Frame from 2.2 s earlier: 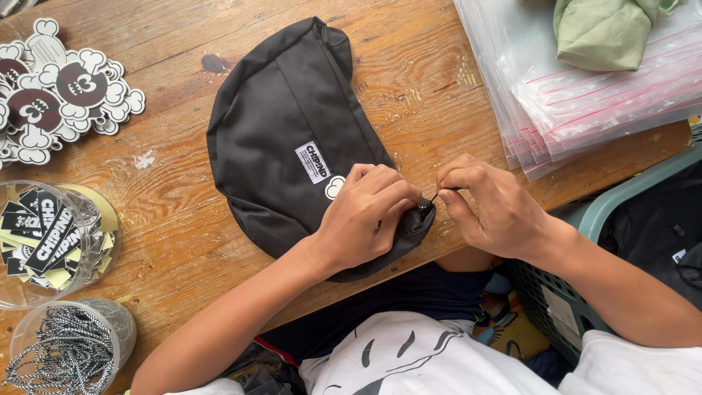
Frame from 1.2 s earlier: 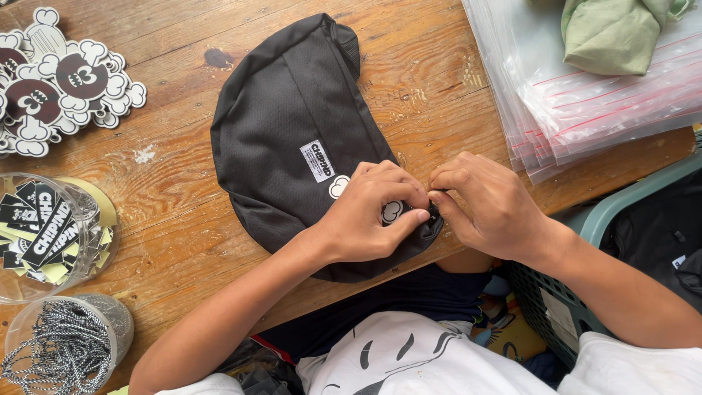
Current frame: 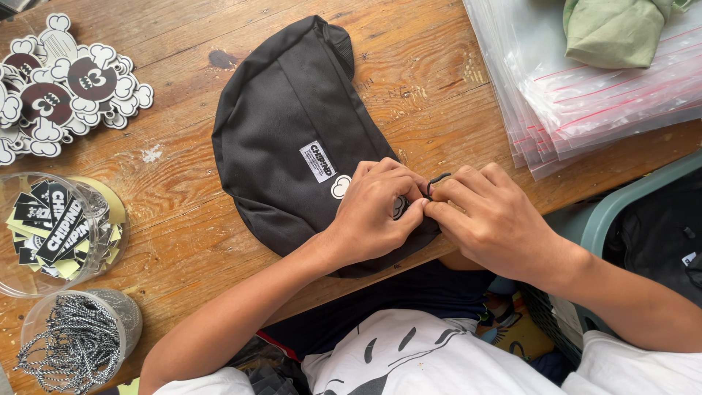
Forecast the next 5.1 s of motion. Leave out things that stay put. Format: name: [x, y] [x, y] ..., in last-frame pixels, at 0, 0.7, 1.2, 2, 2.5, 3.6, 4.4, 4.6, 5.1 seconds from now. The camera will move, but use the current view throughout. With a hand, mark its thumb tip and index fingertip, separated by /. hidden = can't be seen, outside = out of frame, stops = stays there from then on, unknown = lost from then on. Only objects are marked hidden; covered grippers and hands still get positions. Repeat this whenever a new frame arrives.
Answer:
skull-and-crossbones tag with cord: [373, 200] [367, 200] [359, 204] [360, 205] [367, 207] [386, 188] [394, 191] stops
left hand: [422, 204]/[417, 211] [406, 180]/[432, 169] [367, 169]/[395, 136] [376, 176]/[395, 142] [380, 178]/[400, 144] [379, 189]/[383, 187] [385, 196]/[390, 203] [387, 198]/[389, 209] [395, 204]/[394, 215]
right hand: [437, 205]/[431, 206] [435, 209]/[445, 208] [399, 192]/[386, 181] [401, 186]/[401, 184] [409, 197]/[409, 192] [416, 192]/[418, 190] [410, 185]/[426, 196] [411, 187]/[424, 197] [409, 186]/[416, 193]

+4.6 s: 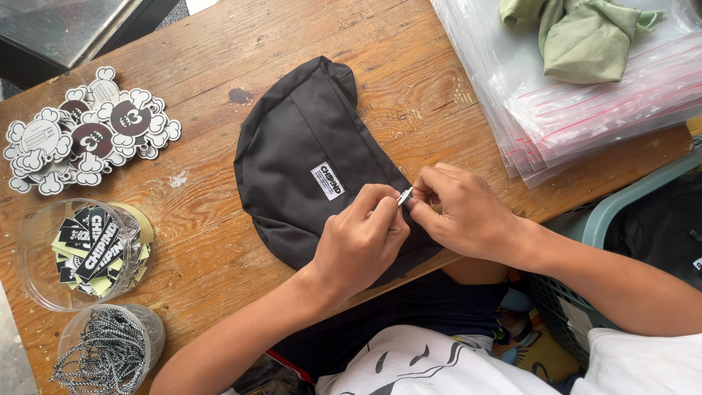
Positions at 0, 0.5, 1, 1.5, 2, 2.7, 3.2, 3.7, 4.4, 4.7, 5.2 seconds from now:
skull-and-crossbones tag with cord: [397, 201] [396, 202] [395, 206] [392, 217] [392, 220] [395, 220] [398, 221] [403, 219] [402, 222] stops
left hand: [389, 208]/[392, 218] [396, 212]/[396, 222] [403, 214]/[399, 220] [405, 230]/[393, 240] [398, 217]/[398, 206] [406, 209]/[406, 207] [407, 210]/[408, 206] [412, 210]/[417, 211] [415, 211]/[417, 210] [414, 210]/[415, 210] [413, 218]/[418, 216]
right hand: [412, 198]/[425, 207] [410, 198]/[417, 203] [412, 200]/[404, 183] [417, 209]/[404, 215] [412, 207]/[408, 210] [449, 236]/[459, 219] [448, 229]/[466, 230] [430, 210]/[434, 215] [430, 206]/[422, 204] [426, 212]/[418, 212] [423, 214]/[415, 216]

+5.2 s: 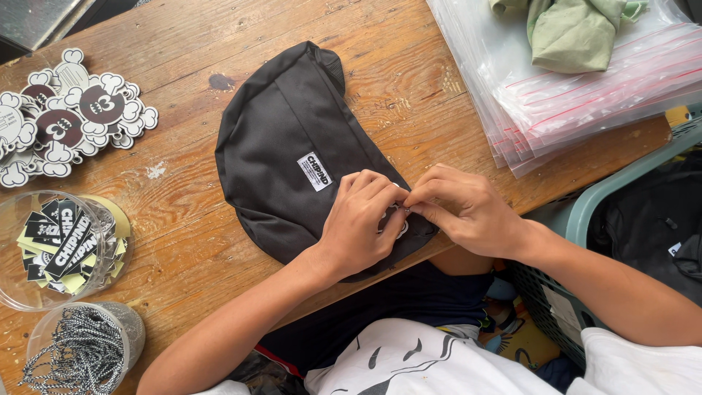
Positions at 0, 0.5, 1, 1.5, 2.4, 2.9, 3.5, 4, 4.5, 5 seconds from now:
right hand: [412, 204]/[404, 206] [417, 204]/[415, 215] [416, 198]/[419, 202] [417, 194]/[415, 201] [419, 200]/[422, 203] [419, 207]/[426, 214] [419, 204]/[430, 215] [418, 197]/[422, 213] [418, 200]/[418, 206] [420, 204]/[412, 210]

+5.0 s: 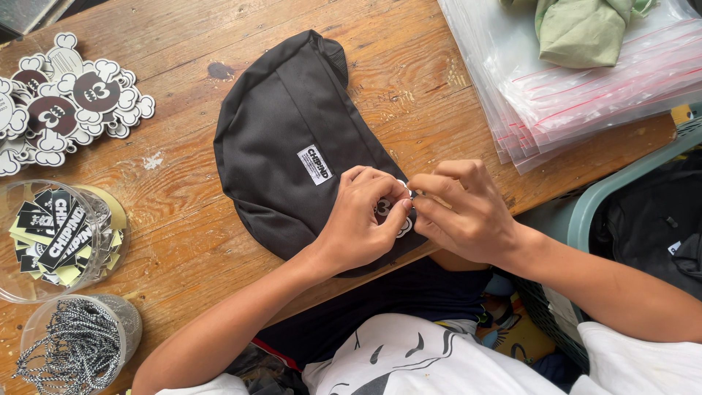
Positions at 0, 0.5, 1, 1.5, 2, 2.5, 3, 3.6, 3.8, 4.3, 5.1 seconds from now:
black fabric pouch with white label: [302, 150] [302, 150] [302, 150] [302, 150] [302, 150] [302, 150] [302, 150] [312, 165] [420, 184] [667, 242] [672, 289]
skull-and-crossbones tag with cord: [386, 208] [388, 209] [389, 209] [386, 204] [387, 206] [387, 208] [375, 223] [303, 250] [350, 259] [582, 211] [635, 297]
left hand: [407, 201]/[406, 209] [405, 201]/[403, 203] [404, 203]/[407, 202] [402, 199]/[403, 205] [405, 198]/[405, 204] [400, 201]/[399, 207] [397, 275]/[392, 266] [276, 285]/[264, 272] [288, 258]/[286, 226] [592, 185]/[588, 171] [547, 95]/[560, 85]
right hand: [423, 199]/[414, 205] [413, 197]/[418, 207] [416, 197]/[414, 204] [419, 196]/[418, 202] [419, 191]/[421, 198] [423, 197]/[428, 200] [376, 128]/[387, 107] [374, 80]/[404, 79] [538, 130]/[578, 143] outside [602, 73]/[638, 15]

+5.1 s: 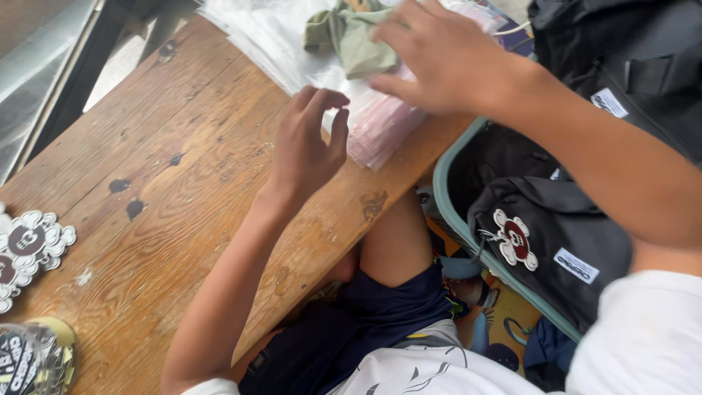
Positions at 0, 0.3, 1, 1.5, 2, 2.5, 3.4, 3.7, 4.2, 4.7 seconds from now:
light green cloth: [351, 39] [351, 25] [250, 110] [148, 229] [229, 315] [202, 238] [173, 151] [182, 123] [216, 93] [278, 149]
clear zip bag with red seal: hidden [368, 54] [247, 118] [201, 199] [198, 191] [202, 195] [211, 194] stops
left hand: [341, 114]/[345, 104] [342, 94]/[341, 83] [239, 206]/[241, 198] [197, 275]/[194, 259] [173, 248]/[154, 206] [251, 293]/[145, 232] [249, 290]/[165, 232] [247, 289]/[174, 231] [249, 291]/[177, 232] [249, 291]/[179, 231]
right hand: [372, 83]/[376, 36] [359, 47]/[354, 31] [275, 98]/[273, 93] [180, 235]/[160, 228] [272, 316]/[222, 319] [202, 257]/[181, 249] [194, 163]/[181, 141] [196, 131]/[198, 110] [222, 100]/[226, 74] [294, 164]/[285, 131]

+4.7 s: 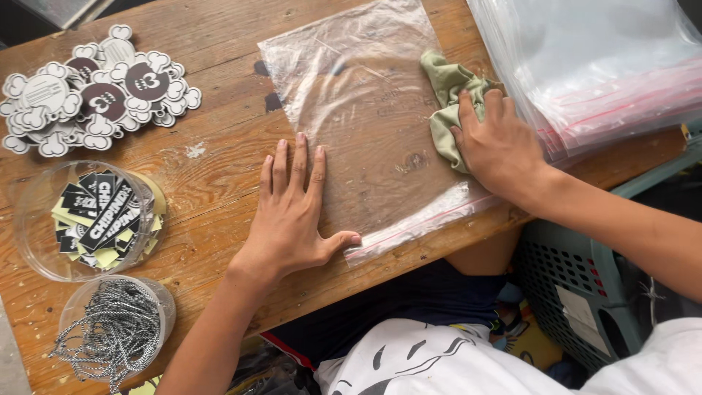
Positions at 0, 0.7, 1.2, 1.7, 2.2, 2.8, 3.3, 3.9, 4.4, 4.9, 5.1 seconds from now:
light green cloth: [455, 110] [424, 137] [337, 233] [270, 69] [301, 32] [440, 94] [420, 129] [309, 181] [306, 43] [483, 196] [540, 141]
clear zip bag with red seal: [375, 129] [367, 132] [374, 122] [377, 127] [372, 127] [377, 128] [373, 129] [369, 130] [375, 127] [380, 126] [391, 126]
left hand: [362, 240]/[322, 149] [341, 199]/[324, 152] [332, 192]/[321, 145] [363, 232]/[306, 134] [363, 233]/[338, 147] [361, 233]/[335, 149] [338, 195]/[335, 151] [349, 231]/[312, 137] [356, 225]/[319, 139] [348, 203]/[355, 165] [353, 198]/[362, 175]
right hand: [454, 132]/[463, 93] [420, 167]/[415, 132] [337, 249]/[325, 241] [278, 87]/[266, 70] [289, 58]/[293, 35] [445, 124]/[431, 92] [420, 160]/[413, 130] [321, 209]/[302, 200] [305, 56]/[299, 31] [485, 233]/[465, 203] [563, 158]/[552, 107]

